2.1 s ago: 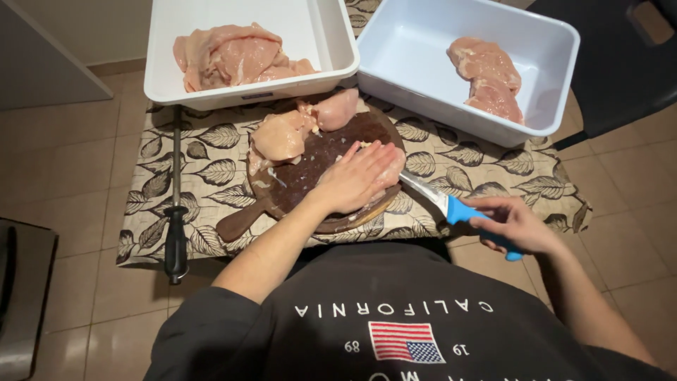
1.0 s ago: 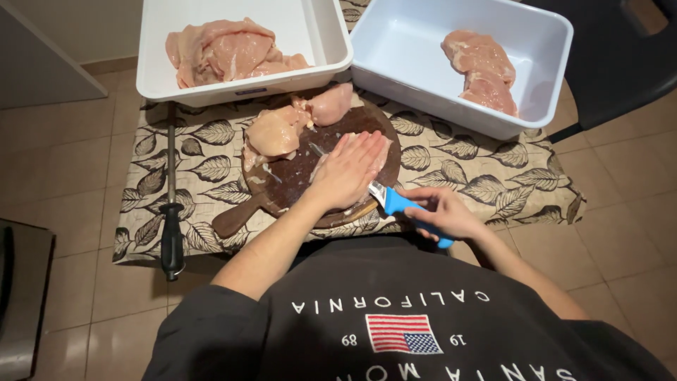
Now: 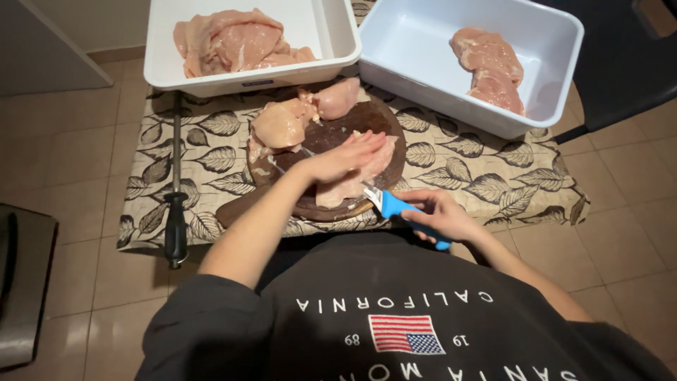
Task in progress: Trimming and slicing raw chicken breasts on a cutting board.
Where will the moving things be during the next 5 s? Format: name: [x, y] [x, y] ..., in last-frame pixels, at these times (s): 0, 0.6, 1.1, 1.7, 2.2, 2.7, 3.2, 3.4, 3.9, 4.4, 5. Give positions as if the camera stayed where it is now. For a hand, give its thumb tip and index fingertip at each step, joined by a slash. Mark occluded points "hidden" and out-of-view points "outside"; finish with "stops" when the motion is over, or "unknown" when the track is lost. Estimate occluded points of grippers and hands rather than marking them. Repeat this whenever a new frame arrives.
blue-handled knife: [374, 197] [401, 211] [370, 208] [361, 225] [384, 224] [493, 170] [464, 147] [451, 151] [445, 157] stops
thin chicken fillet with membrane: [358, 175] [362, 166] [361, 168] [354, 173] [350, 180] [361, 168] [361, 168] [361, 168] [361, 168] [369, 168] [369, 112]
thin chicken slice: hidden hidden hidden hidden [363, 159] [373, 158] [281, 78] [257, 5] [238, 24] stops
left hand: [371, 158]/[387, 140] [372, 174]/[386, 147] [373, 174]/[386, 145] [374, 173]/[387, 145] [367, 164]/[385, 145] [362, 175]/[365, 164] [288, 55]/[264, 41] outside [222, 14]/[202, 3] [368, 183]/[385, 157] [375, 105]/[353, 93]
right hand: [407, 216]/[397, 198] [436, 231]/[425, 212] [402, 226]/[391, 207] [394, 246]/[383, 224] [424, 244]/[411, 226] [526, 207]/[519, 178] [488, 186]/[487, 160] [473, 185]/[473, 159] [472, 186]/[468, 163] [470, 184]/[465, 161] [468, 181]/[463, 158]

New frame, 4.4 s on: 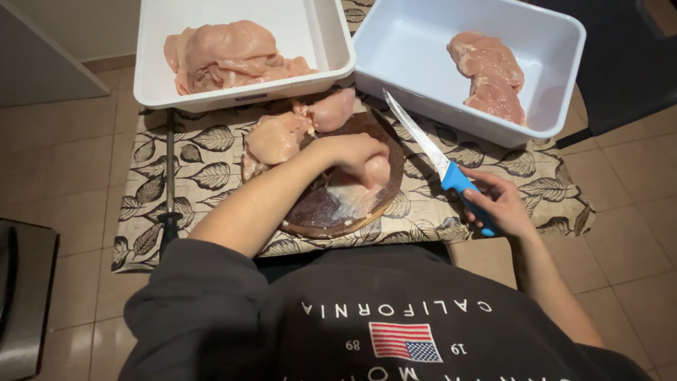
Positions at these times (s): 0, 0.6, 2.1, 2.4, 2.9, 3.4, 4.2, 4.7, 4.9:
blue-handled knife: [441, 165] [442, 163] [408, 196] [411, 196] [392, 196] [390, 206] [393, 214] [451, 221] [476, 203]
thin chicken fillet with membrane: [363, 182] [359, 130] [343, 177] [345, 179] [348, 174] [350, 175] [339, 177] [335, 179] [341, 180]
left hand: [366, 192]/[383, 165] [370, 116]/[349, 102] [333, 189]/[335, 190] [363, 175]/[372, 145] [361, 174]/[368, 146] [359, 174]/[369, 147] [335, 171]/[345, 165] [325, 209]/[318, 191] [342, 212]/[342, 195]
right hand: [470, 192]/[464, 168] [468, 189]/[462, 166] [446, 214]/[433, 194] [448, 211]/[434, 195] [424, 211]/[414, 195] [423, 219]/[410, 205] [428, 240]/[413, 221] [509, 243]/[484, 224] [518, 231]/[498, 211]

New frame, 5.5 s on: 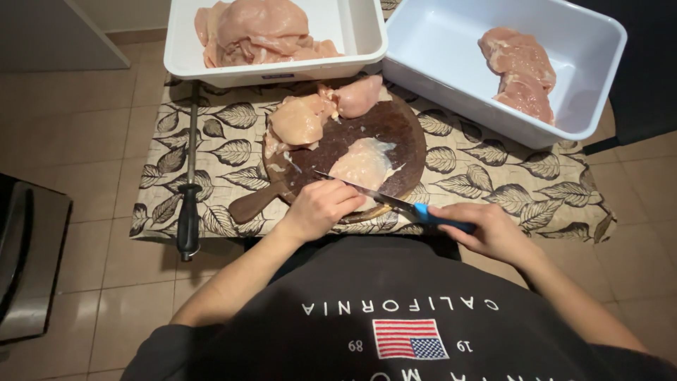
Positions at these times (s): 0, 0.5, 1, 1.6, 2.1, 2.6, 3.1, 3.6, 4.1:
blue-handled knife: [398, 204] [430, 214] [397, 210] [471, 198] [475, 178] [477, 178] [477, 172] [494, 160] [446, 192]
thin chicken fillet with membrane: [360, 169] [357, 179] [357, 179] [356, 186] [360, 180] [364, 180] [366, 178] [403, 131] [369, 170]
left hand: [360, 204]/[361, 200] [345, 216]/[351, 212] [332, 217]/[344, 208] [343, 191]/[345, 193] [400, 196]/[388, 145] [377, 173]/[381, 139] [376, 180]/[381, 173] [402, 113]/[388, 81] [344, 170]/[342, 166]
right hand: [445, 229]/[433, 214] [483, 234]/[469, 220] [454, 239]/[428, 219] [518, 236]/[512, 211] [511, 217]/[509, 193] [507, 214]/[507, 190] [506, 211]/[506, 187] [519, 202]/[522, 179] [476, 227]/[474, 206]

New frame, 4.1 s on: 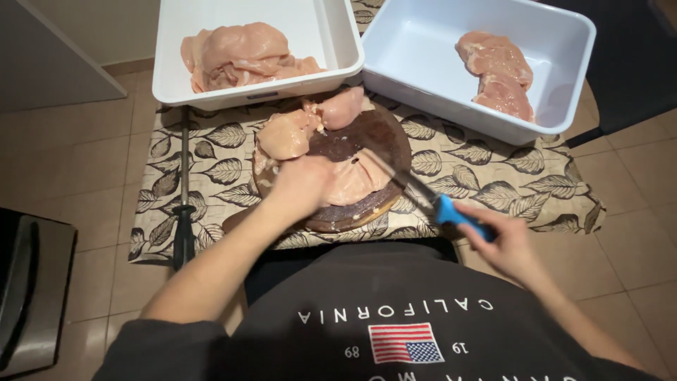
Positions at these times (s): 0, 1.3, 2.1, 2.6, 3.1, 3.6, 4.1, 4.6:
blue-handled knife: [428, 196] [408, 196] [444, 186] [453, 181] [455, 177] [451, 187] [437, 191] [409, 201]
left hand: [329, 181]/[326, 178] [372, 211]/[378, 182] [374, 195]/[389, 165] [411, 202]/[405, 156] [418, 209]/[408, 164] [354, 205]/[352, 200] [339, 222]/[348, 207] [342, 221]/[343, 215]
right hand: [461, 227]/[456, 207] [447, 239]/[437, 218] [475, 214]/[470, 194] [483, 209]/[480, 189] [485, 208]/[483, 187] [483, 218]/[477, 195] [474, 231]/[463, 207] [460, 241]/[436, 212]

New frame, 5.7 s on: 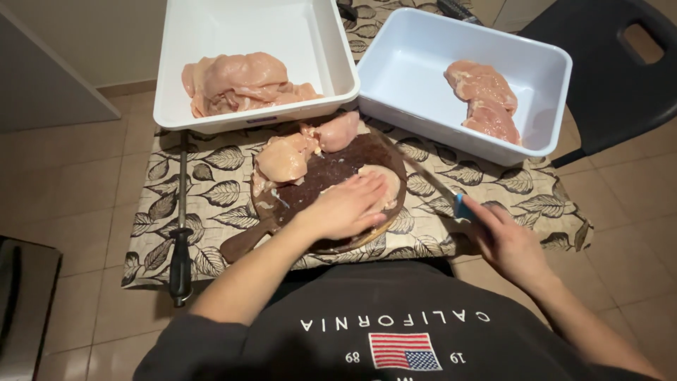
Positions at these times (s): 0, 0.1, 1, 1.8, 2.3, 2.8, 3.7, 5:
blue-handled knife: [444, 192] [450, 188] [451, 183] [450, 174] [447, 174] [443, 178] [600, 140] [573, 139]
thin chicken fillet with membrane: [367, 188] [364, 187] [356, 205] [343, 141] [230, 69] [254, 70] hidden hidden
thick pink chicken breast: [491, 121] [491, 121] [491, 121] [491, 121] [491, 121] [491, 121] [497, 131] [355, 178]
left hand: [383, 218]/[388, 187] [391, 225]/[394, 182] [379, 211]/[370, 191] [355, 121]/[349, 113] [207, 51]/[211, 53] [251, 45]/[243, 44] [461, 137]/[503, 123] [357, 204]/[351, 162]
right hand: [475, 234]/[463, 199] [480, 233]/[469, 194] [471, 219]/[468, 191] [469, 209]/[466, 181] [466, 214]/[463, 184] [466, 218]/[461, 190] [576, 190]/[600, 170] [554, 186]/[575, 162]

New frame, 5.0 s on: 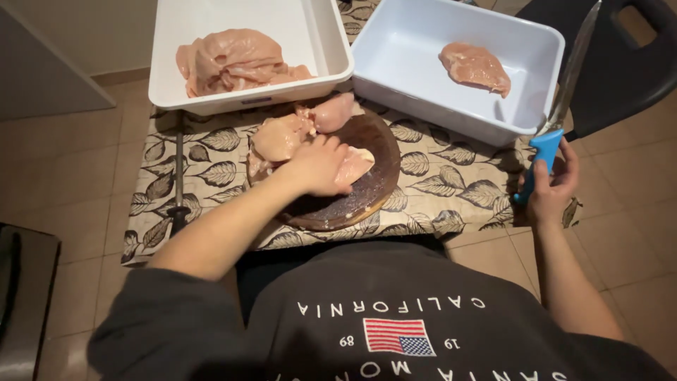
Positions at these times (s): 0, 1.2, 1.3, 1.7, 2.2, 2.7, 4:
blue-handled knife: [556, 116] [473, 155] [447, 178] [412, 205] [382, 183] [404, 197] [390, 180]
thick pink chicken breast: [344, 166] [324, 182] [327, 184] [304, 181] [299, 183] [289, 186] [305, 205]
left hand: [348, 192]/[340, 151] [356, 143]/[351, 142] [352, 163]/[351, 161] [354, 181]/[351, 177] [353, 187]/[352, 180] [340, 178]/[333, 175] [322, 230]/[329, 205]
right hand: [540, 164]/[559, 139] [478, 200]/[480, 170] [452, 204]/[452, 188] [425, 228]/[406, 192] [412, 209]/[389, 180] [441, 226]/[411, 196] [423, 200]/[392, 173]

